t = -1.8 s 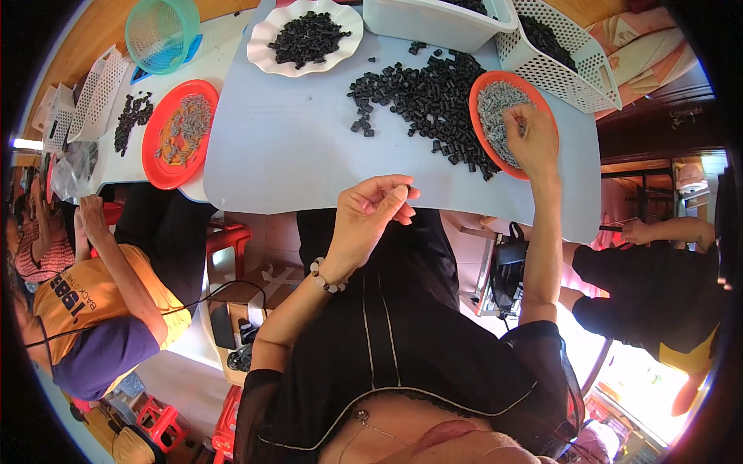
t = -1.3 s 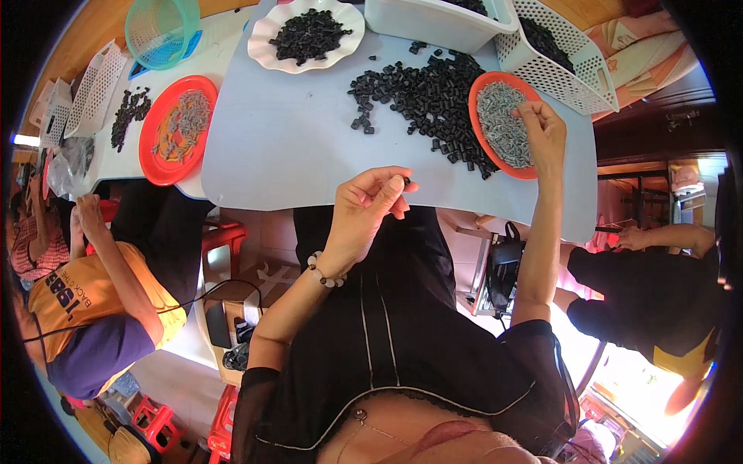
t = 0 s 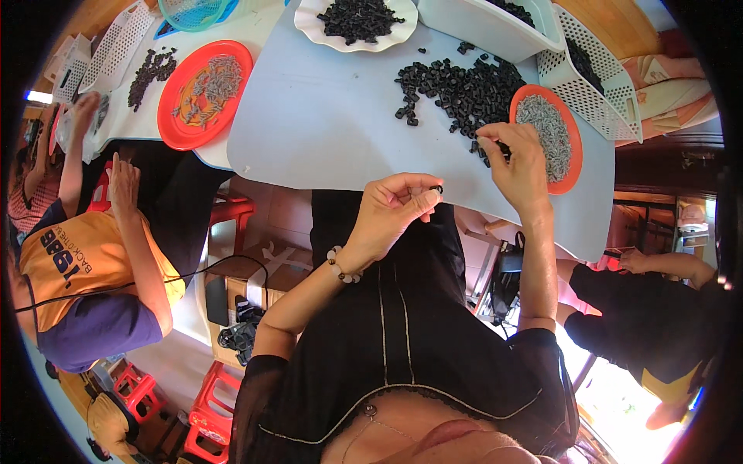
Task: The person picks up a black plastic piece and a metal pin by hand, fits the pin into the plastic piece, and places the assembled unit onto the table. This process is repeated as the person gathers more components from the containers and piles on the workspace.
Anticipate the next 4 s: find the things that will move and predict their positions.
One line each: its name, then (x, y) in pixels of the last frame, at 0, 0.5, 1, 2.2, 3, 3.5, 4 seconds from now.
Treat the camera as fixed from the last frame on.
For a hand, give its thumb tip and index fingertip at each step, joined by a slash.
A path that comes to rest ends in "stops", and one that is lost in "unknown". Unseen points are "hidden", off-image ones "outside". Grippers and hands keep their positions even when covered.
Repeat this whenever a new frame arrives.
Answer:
small black plastic piece: (437, 190) (430, 185) (438, 189) (447, 217) (446, 189) (447, 196) (447, 200)
small black plastic cap: hidden (460, 127) (453, 188) (451, 220) (451, 189) (466, 192) (472, 191)
left hand: (434, 195)/(441, 184) (429, 191)/(433, 179) (434, 197)/(436, 184) (437, 218)/(444, 212) (449, 196)/(445, 189) (446, 203)/(447, 192) (445, 207)/(448, 193)
right hand: (487, 141)/(485, 135) (462, 130)/(460, 123) (454, 192)/(455, 180) (452, 222)/(459, 220) (450, 192)/(456, 188) (470, 190)/(461, 181) (478, 197)/(470, 189)

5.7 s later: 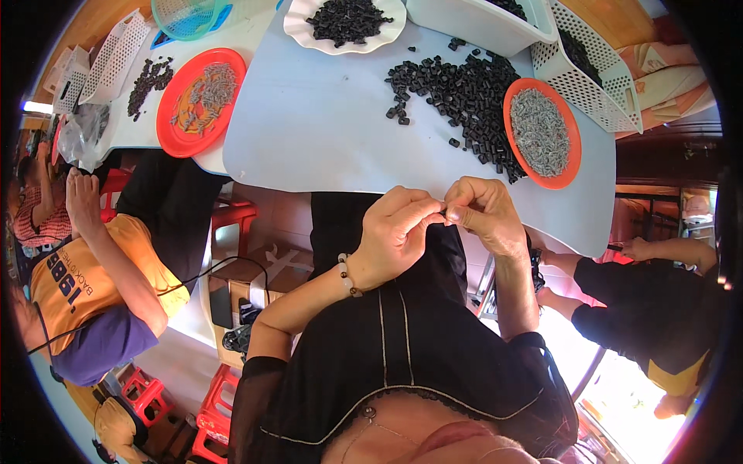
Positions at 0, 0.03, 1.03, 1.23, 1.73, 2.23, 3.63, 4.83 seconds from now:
small black plastic piece: (442, 212) (442, 211) (470, 176) hidden hidden hidden hidden hidden
small black plastic cap: (447, 215) (446, 213) (473, 177) hidden hidden hidden hidden hidden
small black plastic piece: hidden hidden hidden hidden (467, 137) (446, 171) (453, 188) (459, 190)
small metal pin: hidden hidden hidden hidden hidden hidden (555, 135) (468, 187)
left hand: (432, 210)/(439, 204) (431, 210)/(439, 203) (467, 188)/(466, 170) (454, 185)/(455, 175) (432, 191)/(436, 186) (438, 183)/(440, 174) (448, 185)/(452, 180) (448, 185)/(460, 186)
right hand: (446, 213)/(455, 215) (445, 212)/(454, 214) (483, 172)/(481, 172) (563, 87)/(562, 87) (478, 132)/(479, 126) (459, 175)/(460, 161) (558, 140)/(557, 137) (473, 190)/(477, 182)

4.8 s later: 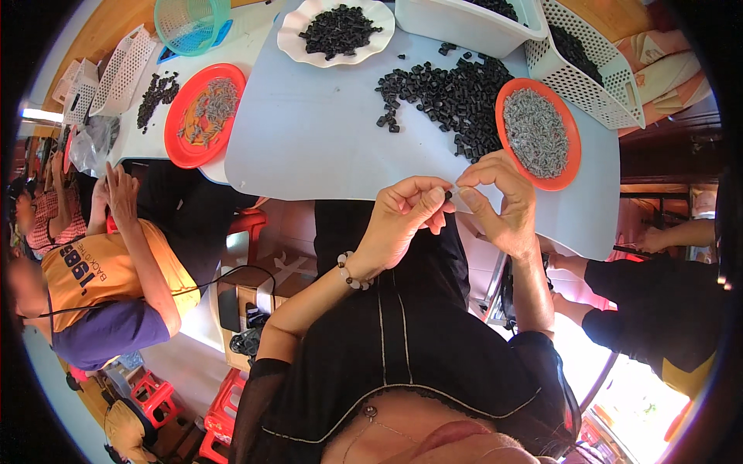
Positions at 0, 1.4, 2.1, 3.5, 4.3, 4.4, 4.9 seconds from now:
small black plastic piece: (448, 195) (443, 179) (433, 213) (419, 181) (438, 200) (438, 200) (443, 207)
small metal pin: (456, 191) (448, 178) (436, 211) hidden hidden hidden hidden
left hand: (436, 189)/(450, 190) (431, 172)/(439, 181) (425, 207)/(433, 209) (414, 184)/(424, 175) (434, 206)/(435, 191) (435, 207)/(435, 192) (435, 211)/(435, 202)
right hand: (461, 194)/(464, 186) (447, 192)/(458, 182) (441, 217)/(441, 204) (461, 120)/(457, 115) (453, 204)/(455, 196) (455, 205)/(456, 197) (453, 212)/(456, 205)

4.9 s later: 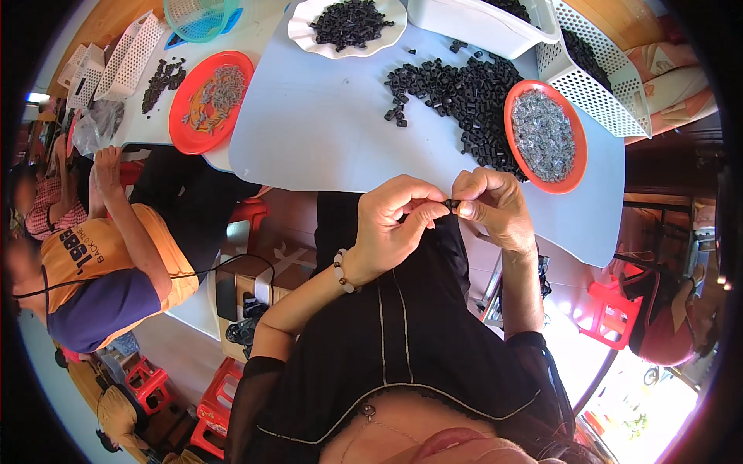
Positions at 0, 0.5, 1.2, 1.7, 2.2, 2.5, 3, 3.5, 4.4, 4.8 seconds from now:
left hand: (440, 208)/(440, 199) (441, 214)/(442, 206) (434, 206)/(435, 201) (454, 215)/(456, 202) (452, 222)/(458, 209) (450, 216)/(450, 202) (450, 203)/(450, 187) (436, 205)/(436, 201) (443, 185)/(445, 185) (442, 187)/(444, 189)
right hand: (457, 209)/(460, 202) (453, 224)/(458, 218) (451, 210)/(449, 202) (475, 201)/(443, 206) (467, 207)/(440, 213) (471, 199)/(447, 202) (506, 149)/(502, 147) (548, 77)/(549, 67) (499, 128)/(498, 121) (498, 130)/(495, 119)

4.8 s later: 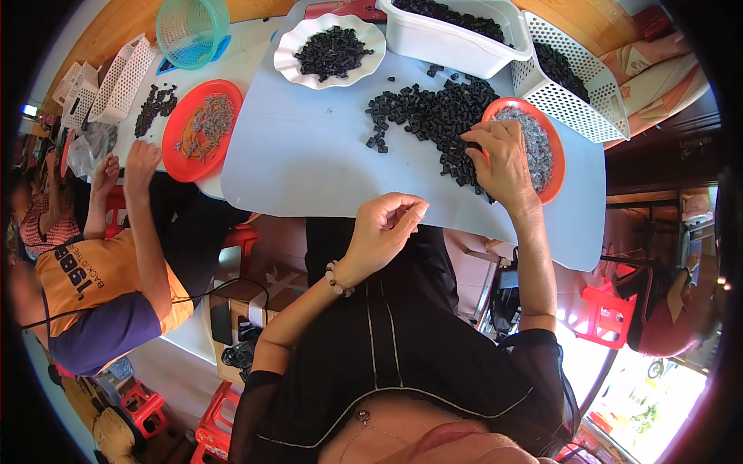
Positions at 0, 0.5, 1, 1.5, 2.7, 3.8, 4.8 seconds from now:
small black plastic piece: (468, 144) (429, 187) (422, 199) (422, 200) (429, 206) (428, 215) (419, 219)
small metal pin: hidden hidden hidden (520, 149) (441, 204) (432, 211) hidden
right hand: (476, 149)/(472, 139) (445, 192)/(439, 178) (507, 164)/(507, 152) (526, 152)/(526, 148) (448, 209)/(449, 202) (433, 222)/(434, 205) (435, 213)/(438, 194)

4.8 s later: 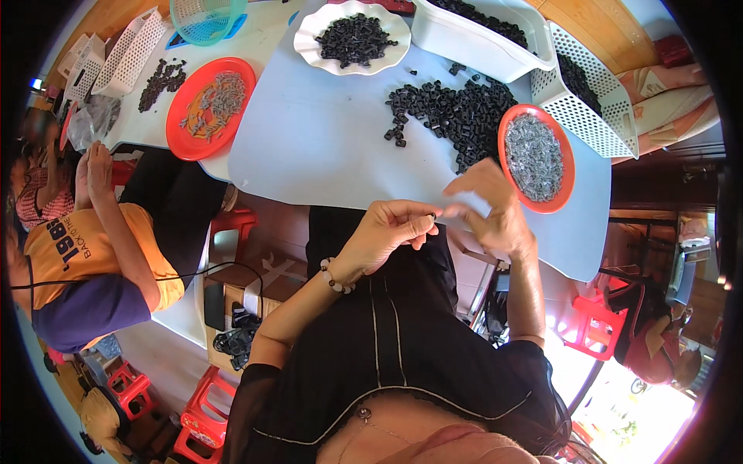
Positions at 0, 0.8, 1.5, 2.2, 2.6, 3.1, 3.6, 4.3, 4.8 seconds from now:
small black plastic piece: (432, 217) (419, 206) (415, 203) (429, 204) (445, 217) (449, 230) (445, 239) stops
small black plastic cap: hidden hidden (430, 121) (454, 176) (461, 213) (457, 230) (449, 239) (457, 236) (457, 238)
left hand: (431, 219)/(440, 218) (423, 211)/(425, 202) (418, 211)/(420, 200) (430, 213)/(434, 197) (446, 226)/(446, 210) (447, 237)/(447, 224) (436, 240)/(443, 230) (453, 239)/(448, 228) (451, 245)/(449, 232)
right hand: (449, 212)/(454, 193) (476, 148)/(475, 140) (440, 127)/(439, 117) (459, 175)/(453, 171) (468, 212)/(461, 206) (462, 232)/(463, 228) (450, 242)/(455, 237) (476, 236)/(447, 227) (472, 239)/(435, 231)

